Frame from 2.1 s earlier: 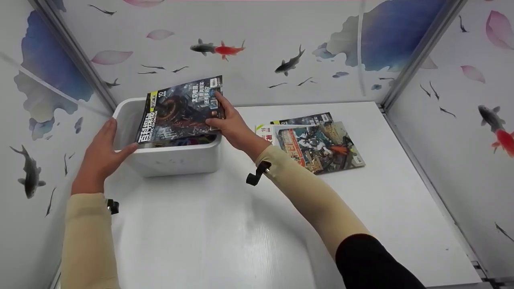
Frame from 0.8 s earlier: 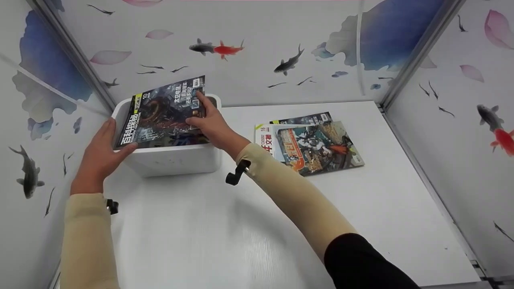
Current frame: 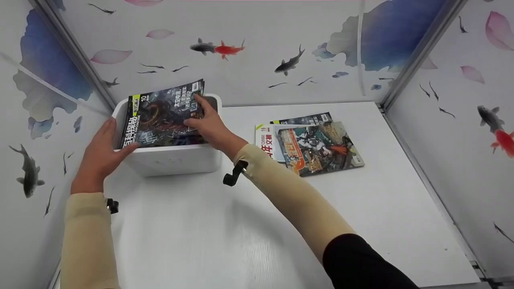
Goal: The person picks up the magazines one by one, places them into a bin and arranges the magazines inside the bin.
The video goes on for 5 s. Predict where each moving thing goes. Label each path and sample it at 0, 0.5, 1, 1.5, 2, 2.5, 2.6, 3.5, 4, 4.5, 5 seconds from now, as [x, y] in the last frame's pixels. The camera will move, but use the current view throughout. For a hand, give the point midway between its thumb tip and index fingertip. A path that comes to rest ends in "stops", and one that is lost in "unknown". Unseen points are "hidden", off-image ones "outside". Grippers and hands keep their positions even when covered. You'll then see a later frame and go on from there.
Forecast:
dark blue magazine with yellow label: [165, 117] [166, 121] [182, 137] stops
right hand: [194, 109] [189, 113] [192, 118] [226, 132] [284, 141] [330, 144] [335, 145] [353, 146] [345, 148] stops

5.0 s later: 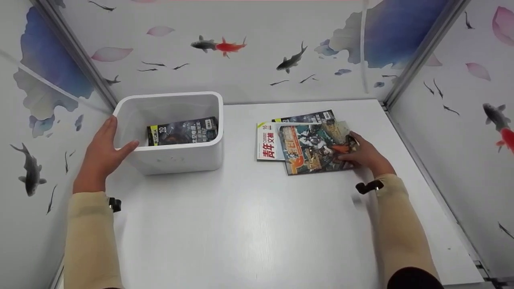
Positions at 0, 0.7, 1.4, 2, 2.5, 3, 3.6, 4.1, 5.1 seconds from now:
teal and orange magazine: [319, 148] [320, 148] [319, 147] [319, 142] [318, 139] [320, 135] [319, 129] [317, 125] [314, 121]
right hand: [347, 145] [348, 145] [350, 146] [349, 143] [351, 140] [351, 138] [350, 136] [350, 134] [348, 127]

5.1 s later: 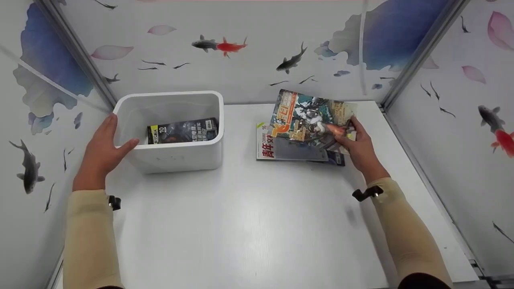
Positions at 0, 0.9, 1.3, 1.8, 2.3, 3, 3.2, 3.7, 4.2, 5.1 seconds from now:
teal and orange magazine: [313, 120] [307, 118] [302, 116] [300, 117] [299, 116] [295, 115] [295, 114] [295, 115] [287, 113] [279, 111]
right hand: [347, 127] [343, 124] [338, 121] [338, 121] [335, 120] [332, 118] [332, 118] [332, 118] [325, 116] [316, 112]

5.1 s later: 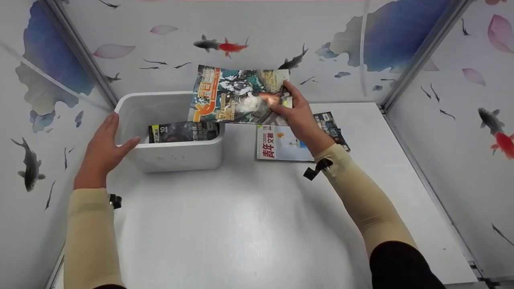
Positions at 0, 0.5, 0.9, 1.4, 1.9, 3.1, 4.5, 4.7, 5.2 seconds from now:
teal and orange magazine: [240, 96] [241, 95] [240, 96] [240, 96] [239, 96] [224, 97] [212, 109] stops
right hand: [281, 95] [280, 95] [280, 97] [280, 96] [281, 97] [260, 96] [242, 101] [241, 101] [237, 103]

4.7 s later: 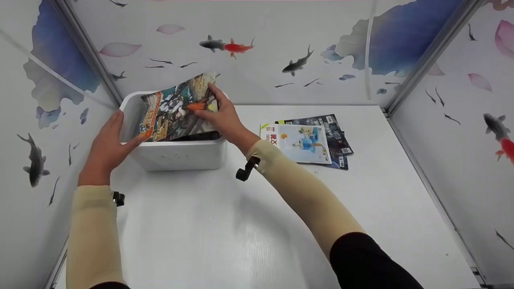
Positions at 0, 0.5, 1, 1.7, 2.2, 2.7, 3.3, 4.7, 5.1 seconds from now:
teal and orange magazine: [178, 110] [176, 110] [173, 112] [187, 134] stops
right hand: [206, 98] [203, 99] [200, 100] [216, 102] [254, 121] [301, 133] [321, 141] stops

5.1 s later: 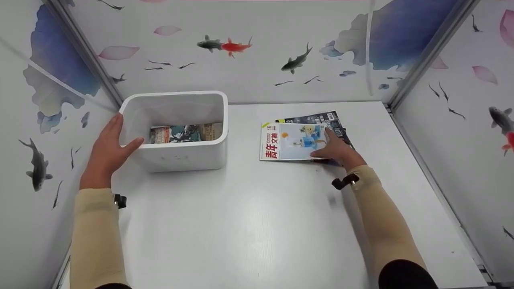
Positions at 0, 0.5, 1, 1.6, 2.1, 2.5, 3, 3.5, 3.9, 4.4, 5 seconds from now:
white magazine with red title: [295, 141] [294, 142] [293, 143] [294, 142] [295, 136] [295, 134] [295, 130] [295, 126] [295, 123] [295, 119] [293, 115]
right hand: [321, 142] [322, 141] [320, 143] [322, 141] [323, 138] [326, 134] [327, 131] [328, 128] [329, 124] [330, 121] [330, 116]

